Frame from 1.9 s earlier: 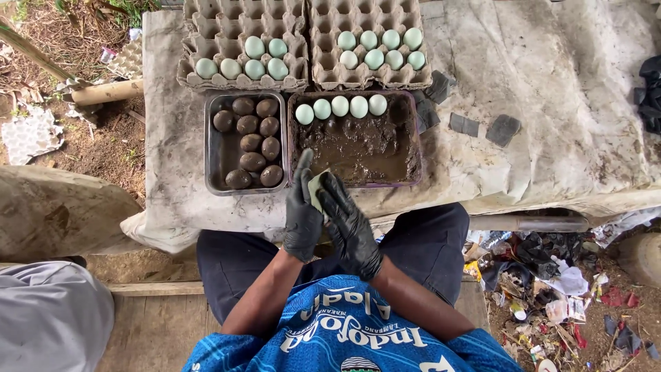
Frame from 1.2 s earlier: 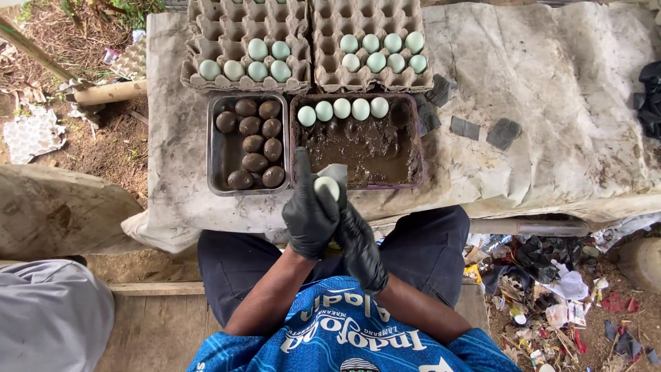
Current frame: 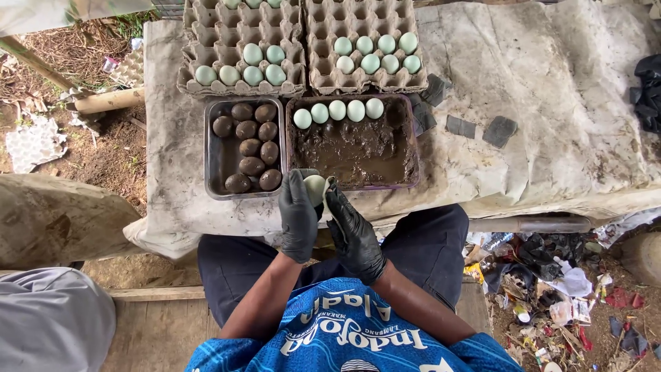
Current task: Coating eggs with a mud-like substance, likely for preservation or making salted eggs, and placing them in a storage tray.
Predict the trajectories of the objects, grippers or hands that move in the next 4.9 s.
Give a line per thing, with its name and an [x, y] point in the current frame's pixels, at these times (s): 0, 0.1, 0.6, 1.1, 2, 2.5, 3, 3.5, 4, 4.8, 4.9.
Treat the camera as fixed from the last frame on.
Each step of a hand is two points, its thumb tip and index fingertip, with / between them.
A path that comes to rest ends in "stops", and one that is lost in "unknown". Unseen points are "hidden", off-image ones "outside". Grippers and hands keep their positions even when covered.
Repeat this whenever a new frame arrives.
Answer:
pale blue-green duck egg: [314, 189] [329, 201] [320, 190] [317, 192] [311, 195] [341, 205] [341, 199] [332, 194] [322, 189] [325, 186] [325, 182]
gray-green sandpaper piece: [328, 196] [334, 184] [330, 200] [322, 183] [323, 194] [335, 177] [326, 164] [339, 159] [322, 177] [368, 162] [371, 160]
left hand: [297, 172]/[312, 174] [312, 181]/[327, 186] [317, 188]/[310, 179] [326, 192]/[318, 182] [292, 179]/[308, 177] [330, 182]/[336, 185] [332, 173]/[338, 180] [318, 165]/[328, 171] [319, 177]/[323, 172] [310, 163]/[331, 169] [311, 159]/[328, 166]
right hand: [328, 221]/[326, 192] [334, 217]/[332, 186] [331, 217]/[329, 185] [331, 203]/[327, 170] [332, 216]/[325, 188] [343, 198]/[337, 166] [339, 172]/[335, 154] [346, 182]/[340, 159] [330, 202]/[331, 170] [377, 172]/[375, 160] [380, 174]/[378, 161]

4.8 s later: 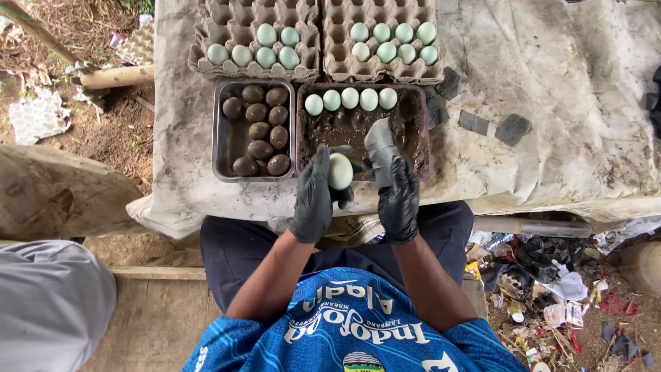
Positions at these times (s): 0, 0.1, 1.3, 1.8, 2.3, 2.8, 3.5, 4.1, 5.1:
pale blue-green duck egg: [339, 172] [338, 167] hidden [348, 174] [340, 172] [319, 156] [350, 192] [352, 182] [360, 207]
gray-green sandpaper piece: [381, 150] [384, 149] [327, 167] [354, 145] [343, 151] [336, 168] [354, 148] [354, 146] [393, 172]
left hand: [325, 146]/[345, 155] [327, 142]/[342, 151] [318, 171]/[324, 161] [332, 153]/[347, 155] [331, 155]/[337, 154] [304, 134]/[326, 137] [360, 178]/[361, 179] [346, 152]/[351, 151] [362, 197]/[357, 168]
right hand: [389, 161]/[388, 148] [393, 163]/[391, 150] [338, 192]/[337, 171] [353, 180]/[349, 149] [346, 178]/[349, 147] [346, 194]/[337, 163] [354, 162]/[356, 142] [351, 181]/[355, 150] [398, 206]/[412, 191]

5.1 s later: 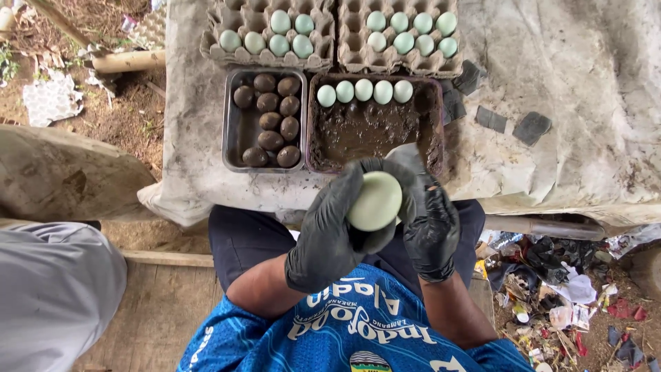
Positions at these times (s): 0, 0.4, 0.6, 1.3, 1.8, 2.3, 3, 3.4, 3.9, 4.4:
pale blue-green duck egg: [374, 200] [369, 163] [353, 151] [346, 153] [342, 155] hidden hidden [336, 176] hidden hidden
gray-green sandpaper piece: [407, 165] [373, 148] [356, 156] [371, 147] [343, 161] [351, 151] [357, 178] [340, 174] [366, 129] [356, 141]
left hand: [377, 189]/[373, 159] [348, 144]/[363, 139] [344, 136]/[354, 126] [361, 152]/[367, 141] [335, 142]/[352, 139] [339, 155]/[341, 151] [343, 169]/[342, 142] [338, 167]/[338, 151] [355, 150]/[362, 159] [361, 170]/[362, 173]
right hand: [410, 201]/[426, 186] [378, 187]/[372, 151] [372, 195]/[358, 157] [367, 183]/[378, 146] [352, 187]/[352, 152] [353, 178]/[354, 144] [355, 204]/[356, 171] [343, 201]/[340, 171] [361, 147]/[362, 123] [357, 152]/[357, 135]

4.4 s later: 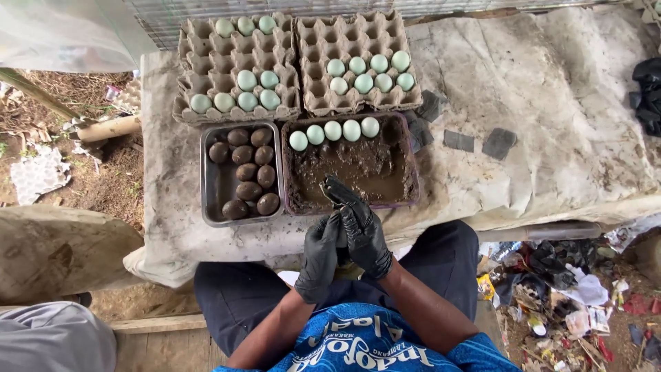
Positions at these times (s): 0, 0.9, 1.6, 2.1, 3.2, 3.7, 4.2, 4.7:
pale blue-green duck egg: hidden hidden [347, 249] [315, 219] [336, 229] [361, 149] [398, 120] [394, 127]
gray-green sandpaper piece: [327, 191] [319, 217] [336, 199] [328, 221] [418, 171] [453, 153] stops
left hand: [342, 212]/[344, 215] [311, 211]/[311, 201] [341, 225]/[346, 220] [299, 201]/[307, 203] [333, 217]/[338, 207] [375, 156]/[362, 135] [404, 130]/[402, 106] [397, 135]/[397, 117]
right hand: [330, 202]/[328, 184] [324, 239]/[319, 209] [338, 206]/[334, 185] [334, 248]/[331, 216] [402, 197]/[404, 182] [454, 159]/[455, 149] stops

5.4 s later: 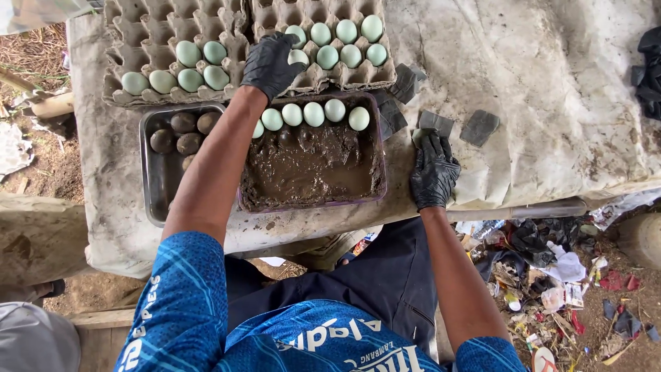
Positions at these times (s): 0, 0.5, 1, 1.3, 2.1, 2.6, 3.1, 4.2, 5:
gray-green sandpaper piece: [420, 136] [420, 137] [419, 137] [419, 137] [420, 137] [420, 136] [420, 135] [403, 133] [400, 132]
left hand: [304, 64]/[295, 40] [352, 99]/[355, 85] [367, 114]/[363, 99] [366, 100]/[361, 97] [361, 103]/[357, 99] [324, 66]/[322, 77] [367, 101]/[365, 102] [363, 108]/[358, 100] [295, 64]/[306, 50]
right hand: [421, 147]/[422, 135] [421, 148]/[423, 137] [417, 148]/[421, 137] [417, 148]/[421, 137] [417, 150]/[420, 138] [418, 146]/[420, 136] [420, 145]/[422, 135] [403, 153]/[392, 140] [405, 153]/[392, 135]

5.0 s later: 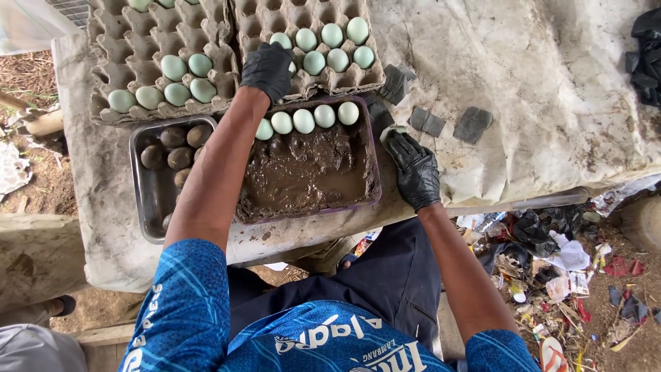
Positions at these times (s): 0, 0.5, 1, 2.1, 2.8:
pale whitish-green duck egg: [289, 66] [279, 58] [289, 210] hidden hidden
gray-green sandpaper piece: [393, 134] [392, 134] [378, 185] [262, 243] [243, 265]
left hand: [283, 70]/[293, 55] [286, 70]/[280, 45] [277, 201]/[295, 195] [281, 247]/[293, 242] [271, 235]/[275, 224]
right hand: [399, 156]/[385, 138] [395, 145]/[396, 131] [387, 204]/[383, 185] [268, 286]/[265, 243] [253, 307]/[245, 268]

